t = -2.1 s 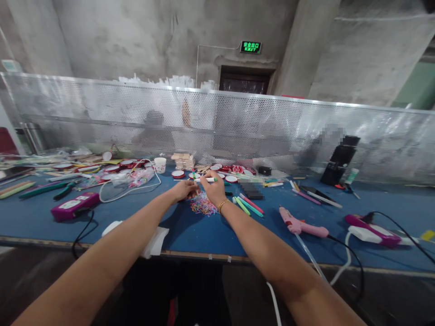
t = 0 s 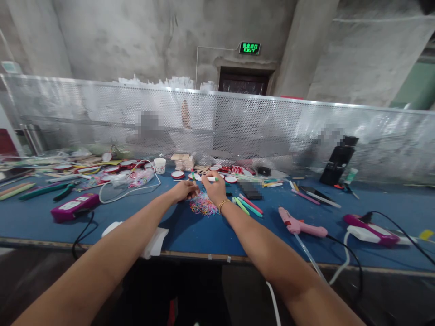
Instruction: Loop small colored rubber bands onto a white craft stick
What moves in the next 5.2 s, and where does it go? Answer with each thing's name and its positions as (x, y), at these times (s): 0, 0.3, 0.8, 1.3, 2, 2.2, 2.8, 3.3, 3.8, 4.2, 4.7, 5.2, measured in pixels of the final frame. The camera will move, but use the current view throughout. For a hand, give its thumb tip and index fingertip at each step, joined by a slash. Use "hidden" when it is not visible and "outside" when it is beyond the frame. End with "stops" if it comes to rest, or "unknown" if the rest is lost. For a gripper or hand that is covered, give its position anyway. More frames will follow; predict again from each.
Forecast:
right hand: (204, 176)/(205, 180) (203, 176)/(205, 181) (204, 175)/(206, 180) (204, 175)/(205, 180) (205, 174)/(206, 180) (204, 175)/(205, 180) (200, 181)/(201, 177) (198, 184)/(201, 178) (199, 182)/(203, 176) (201, 180)/(204, 175) (208, 170)/(205, 174) (206, 175)/(206, 178)

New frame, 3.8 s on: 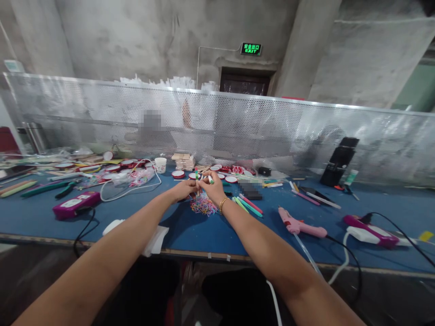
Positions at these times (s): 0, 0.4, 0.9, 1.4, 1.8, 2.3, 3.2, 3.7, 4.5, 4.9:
right hand: (199, 181)/(203, 175) (202, 179)/(204, 175) (209, 170)/(206, 174) (207, 175)/(207, 177) stops

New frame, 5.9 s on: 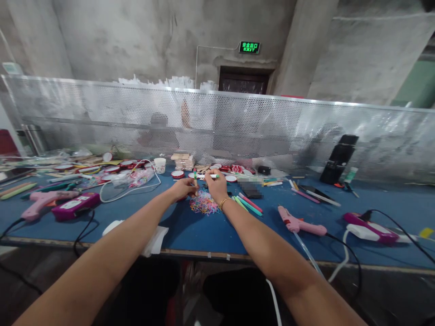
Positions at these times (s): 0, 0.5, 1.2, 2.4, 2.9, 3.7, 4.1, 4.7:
right hand: (207, 174)/(206, 177) (207, 174)/(206, 177) (204, 174)/(202, 172) (202, 177)/(205, 173) (203, 177)/(207, 172) (202, 177)/(206, 173) (212, 169)/(209, 166) (209, 174)/(209, 176)

